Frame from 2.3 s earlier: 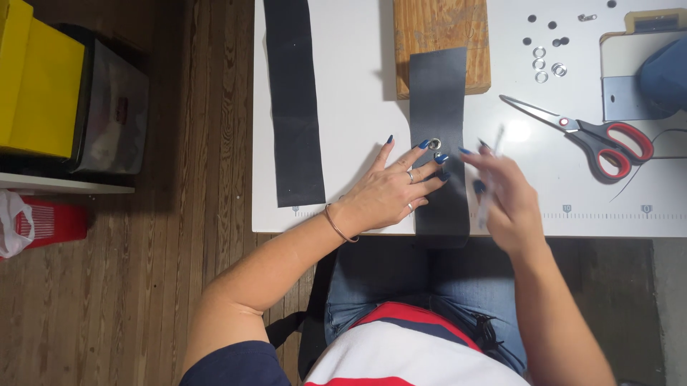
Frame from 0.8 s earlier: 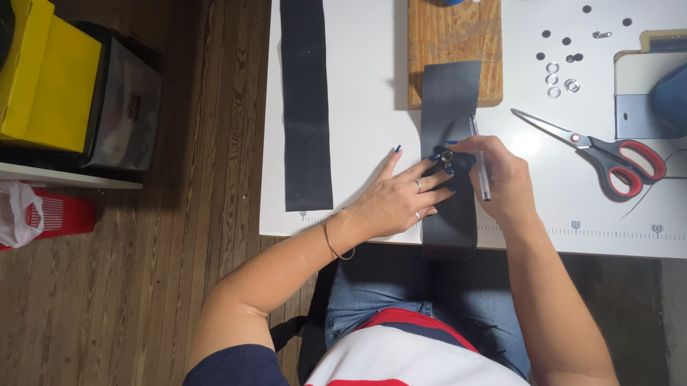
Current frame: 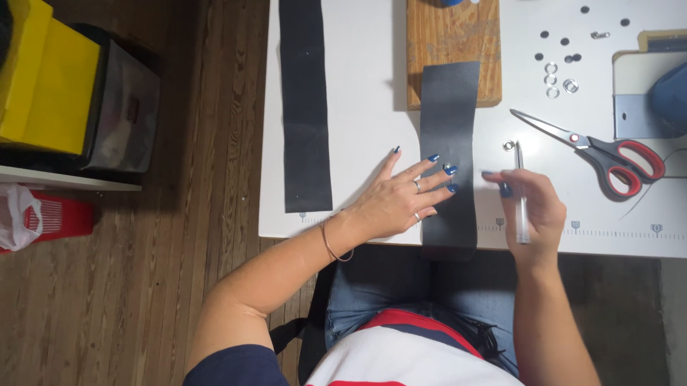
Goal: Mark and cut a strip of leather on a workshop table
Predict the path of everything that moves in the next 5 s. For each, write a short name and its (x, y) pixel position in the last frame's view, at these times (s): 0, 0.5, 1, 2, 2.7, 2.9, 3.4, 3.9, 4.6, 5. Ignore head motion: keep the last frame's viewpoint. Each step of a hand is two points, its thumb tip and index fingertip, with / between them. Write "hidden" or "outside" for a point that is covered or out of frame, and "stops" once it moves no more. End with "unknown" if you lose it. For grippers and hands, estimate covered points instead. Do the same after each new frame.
dark grey leather strip: (448, 157) (448, 157) (448, 157) (446, 169) (462, 186) (460, 188) (457, 189) (457, 189) (454, 187) (444, 188)
clear ballpoint pen: (521, 193) (506, 140) (489, 148) (477, 250) (481, 270) (486, 268) (485, 267) (483, 268) (564, 204) (495, 160)
metal safety pin: (448, 173) (446, 171) (444, 170) (448, 185) (466, 161) (463, 164) (460, 165) (458, 165) (456, 174) (444, 184)
left hand: (434, 210)/(450, 192) (435, 209)/(449, 191) (434, 208)/(448, 192) (437, 225)/(451, 204) (450, 204)/(464, 183) (451, 204)/(462, 184) (450, 199)/(462, 187) (448, 199)/(460, 187) (439, 206)/(459, 192) (431, 218)/(444, 203)
right hand: (511, 185)/(512, 170) (476, 143)/(476, 145) (460, 153)/(467, 152) (472, 243)/(462, 224) (470, 255)/(462, 245) (473, 253)/(465, 243) (476, 253)/(464, 244) (475, 254)/(464, 245) (539, 193)/(520, 182) (474, 162)/(464, 158)

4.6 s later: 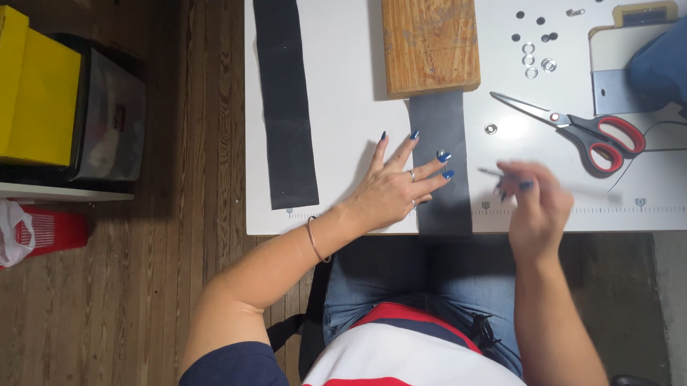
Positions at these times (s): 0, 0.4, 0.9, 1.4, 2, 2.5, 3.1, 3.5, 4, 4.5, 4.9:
clear ballpoint pen: (547, 184) (478, 145) (470, 149) (469, 153) (452, 257) stops
metal safety pin: (441, 162) (430, 172) (429, 174) (427, 174) (433, 181) (432, 141) stops
left hand: (426, 195)/(445, 179) (419, 207)/(431, 192) (418, 208)/(431, 193) (417, 209)/(429, 194) (424, 216)/(437, 196) (424, 175)/(435, 156) stops
right hand: (522, 175)/(504, 165) (457, 148)/(448, 145) (445, 155)/(441, 152) (448, 158)/(443, 153) (448, 246)/(441, 233) stops

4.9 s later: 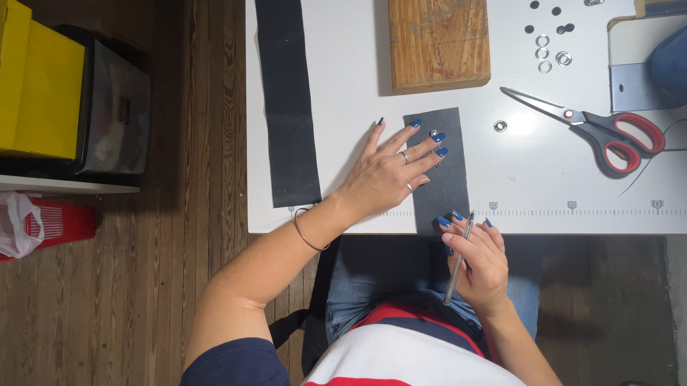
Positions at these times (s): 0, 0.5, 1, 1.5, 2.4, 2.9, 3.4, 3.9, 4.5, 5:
dark grey leather strip: (438, 179) (438, 178) (436, 189) (428, 157) (433, 108) (438, 130) (436, 127) (434, 124) (439, 112) (439, 112)
clear ballpoint pen: (459, 258) (465, 260) (465, 262) (460, 254) (456, 180) (464, 205) (463, 206) (461, 205) (524, 180) (492, 178)
metal safety pin: (435, 143) (427, 138) (419, 134) (419, 140) (420, 152) (430, 168) (438, 163) stops
left hand: (429, 177)/(437, 160) (431, 140)/(427, 122) (425, 132)/(419, 114) (413, 43)/(426, 31) (420, 142)/(419, 119) (419, 186)/(436, 165) (429, 183)/(439, 157) (426, 181)/(436, 156) (430, 188)/(441, 153) (433, 189)/(441, 154)
right hand: (453, 244)/(443, 237) (460, 245)/(450, 237) (459, 249)/(450, 240) (466, 245)/(449, 234) (450, 181)/(445, 156) (452, 209)/(453, 182) (451, 210)/(452, 182) (449, 211)/(450, 183) (500, 178)/(489, 174) (474, 173)/(471, 174)

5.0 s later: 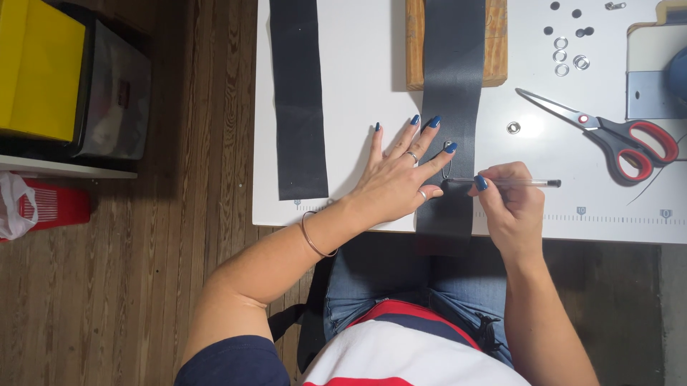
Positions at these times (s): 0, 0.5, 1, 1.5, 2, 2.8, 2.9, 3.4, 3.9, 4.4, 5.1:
dark grey leather strip: (451, 113) (451, 113) (450, 111) (451, 118) (452, 115) (452, 115) (452, 115) (452, 115) (452, 115) (462, 139) (457, 118)
clear ballpoint pen: (502, 182) (503, 182) (525, 196) (482, 220) (483, 220) (524, 181) (515, 184) (511, 182) (511, 183) (570, 190) (482, 185)
metal safety pin: (447, 162) (447, 163) (448, 150) (443, 171) (447, 180) (448, 163) (449, 163) (448, 163) (448, 164) (449, 211) (397, 153)
left hand: (440, 190)/(450, 155) (440, 189)/(450, 155) (443, 186)/(451, 142) (442, 205)/(448, 164) (443, 216)/(450, 172) (446, 206)/(453, 154) (447, 205)/(452, 156) (447, 205)/(453, 155) (446, 208)/(451, 159) (433, 254)/(454, 201) (401, 192)/(403, 144)
right hand: (484, 176)/(480, 177) (483, 174)/(482, 177) (527, 204)/(514, 194) (463, 218)/(460, 208) (462, 219)/(459, 208) (503, 181)/(501, 178) (498, 180)/(493, 178) (492, 179)/(488, 176) (501, 177)/(497, 177) (562, 186)/(563, 184) (465, 199)/(464, 177)

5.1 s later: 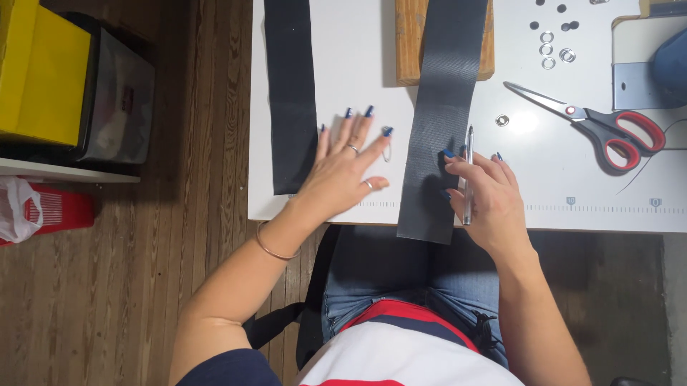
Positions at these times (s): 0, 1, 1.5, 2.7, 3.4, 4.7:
dark grey leather strip: (442, 109) (435, 112) (395, 155) (381, 188) (381, 188) (403, 186)
clear ballpoint pen: (469, 175) (497, 181) (521, 164) (642, 330) (550, 340) (553, 206)
metal safety pin: (386, 146) (361, 133) stops
black leather strip: (292, 90) (292, 90) (292, 90) (292, 90) (292, 90) (279, 41)
left hand: (391, 184)/(392, 137) (412, 226)/(422, 195) (334, 212)/(361, 198) (443, 308)/(451, 256) (432, 304)/(431, 296) (333, 122)/(343, 103)
right hand: (453, 190)/(451, 167) (494, 195)/(484, 169) (499, 177)/(508, 149) (626, 321)/(617, 311) (533, 330)/(527, 321) (515, 212)/(524, 190)

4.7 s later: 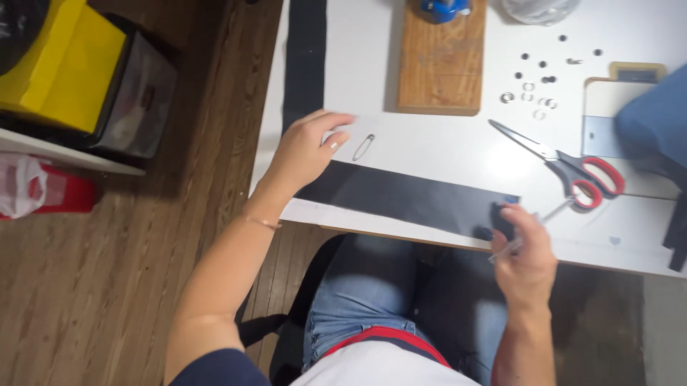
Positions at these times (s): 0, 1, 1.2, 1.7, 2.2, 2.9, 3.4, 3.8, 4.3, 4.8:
dark grey leather strip: (399, 196) (396, 206) stops
clear ballpoint pen: (531, 229) (537, 253) (547, 259) (545, 262) (541, 260) stops
black leather strip: (305, 59) (297, 113) stops
left hand: (344, 131)/(354, 117) (336, 236)/(346, 208) (335, 234)/(346, 207) (320, 218)/(318, 187) (367, 261)/(366, 215) (359, 264)/(364, 222) stops
right hand: (498, 233)/(507, 212) (542, 243)/(520, 244) (555, 246)/(528, 250) (550, 248)/(527, 254) (547, 250)/(526, 254) (546, 248)/(525, 257) stops

